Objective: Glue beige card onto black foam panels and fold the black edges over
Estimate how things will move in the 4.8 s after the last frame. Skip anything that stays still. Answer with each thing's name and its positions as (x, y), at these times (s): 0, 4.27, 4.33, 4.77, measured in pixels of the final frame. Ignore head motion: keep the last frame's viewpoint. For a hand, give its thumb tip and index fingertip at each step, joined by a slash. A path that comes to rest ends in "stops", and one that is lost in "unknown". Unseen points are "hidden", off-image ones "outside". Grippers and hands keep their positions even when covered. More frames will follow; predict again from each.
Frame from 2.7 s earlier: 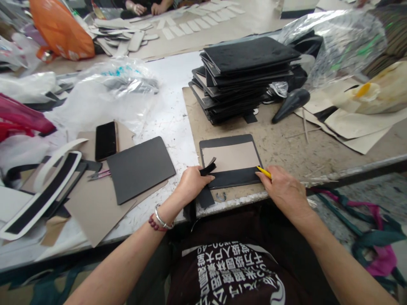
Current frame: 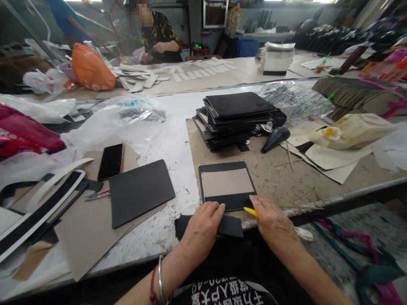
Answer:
yellow-handled glue brush: (256, 213) (337, 206) (315, 207) (250, 204)
bundle of black strips: (209, 226) (202, 203) (206, 207) (231, 212)
left hand: (208, 222)/(223, 206) (211, 194)/(216, 196) (220, 195)/(224, 198) (245, 233)/(244, 234)
right hand: (261, 209)/(251, 199) (305, 193)/(296, 203) (288, 197)/(281, 205) (227, 212)/(226, 205)

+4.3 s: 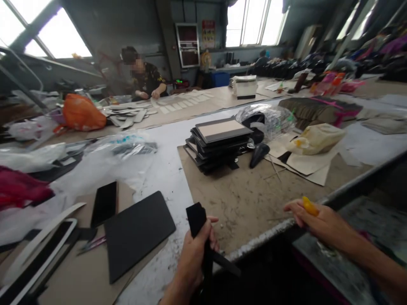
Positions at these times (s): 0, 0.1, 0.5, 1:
yellow-handled glue brush: (312, 210) (296, 215) (244, 224) (217, 225)
bundle of black strips: (201, 233) (205, 237) (229, 236) (199, 237)
left hand: (208, 222)/(213, 223) (216, 221)/(220, 223) (245, 256)/(244, 258) (208, 246)/(207, 252)
right hand: (286, 204)/(283, 213) (273, 210)/(271, 218) (225, 237)/(224, 229) (199, 233)/(200, 233)

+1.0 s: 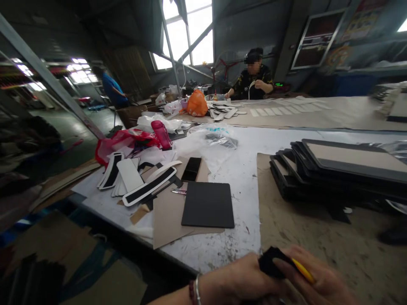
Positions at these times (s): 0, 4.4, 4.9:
yellow-handled glue brush: (307, 274) hidden outside

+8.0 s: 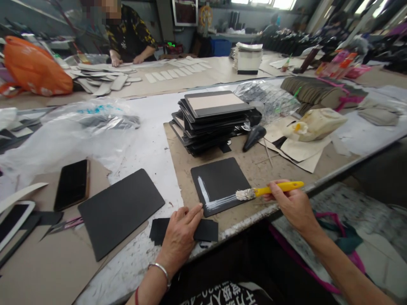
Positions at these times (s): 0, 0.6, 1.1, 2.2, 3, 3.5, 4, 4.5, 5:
yellow-handled glue brush: (270, 190) (270, 166) (264, 161) (269, 175) (240, 182) (224, 184) (237, 198) (249, 198) (279, 193)
right hand: (269, 182)/(269, 186) (268, 161)/(267, 163) (261, 155)/(261, 158) (270, 171)/(269, 173) (239, 176)/(238, 178) (220, 179)/(221, 182) (236, 191)/(238, 194) (252, 189)/(254, 191) (279, 186)/(283, 187)

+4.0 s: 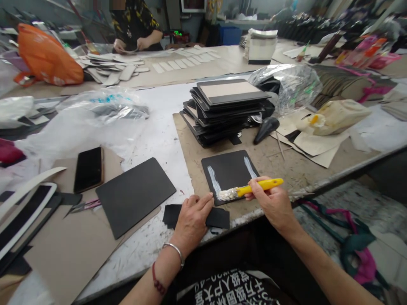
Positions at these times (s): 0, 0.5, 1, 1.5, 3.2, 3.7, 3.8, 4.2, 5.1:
yellow-handled glue brush: (251, 188) (262, 189) (294, 185) (282, 186) outside outside outside outside (270, 184)
bundle of black strips: (196, 218) (196, 218) (195, 217) (196, 217) hidden (211, 222) (210, 218) (205, 217) (192, 204)
beige card: hidden hidden hidden hidden outside outside outside (384, 231) (230, 183)
right hand: (251, 180)/(251, 184) (265, 180)/(267, 182) (294, 178)/(298, 179) (281, 179)/(285, 181) outside unknown

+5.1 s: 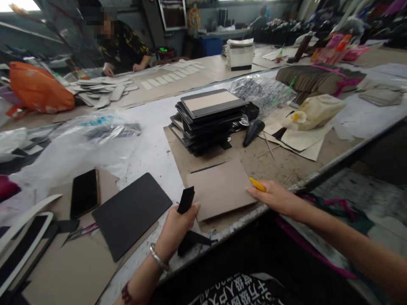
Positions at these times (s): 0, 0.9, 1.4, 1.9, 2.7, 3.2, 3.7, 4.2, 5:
yellow-handled glue brush: (259, 186) (255, 191) (255, 193) (253, 193) stops
bundle of black strips: (186, 216) (194, 221) (197, 224) stops
left hand: (201, 204)/(191, 219) (204, 205)/(201, 212) stops

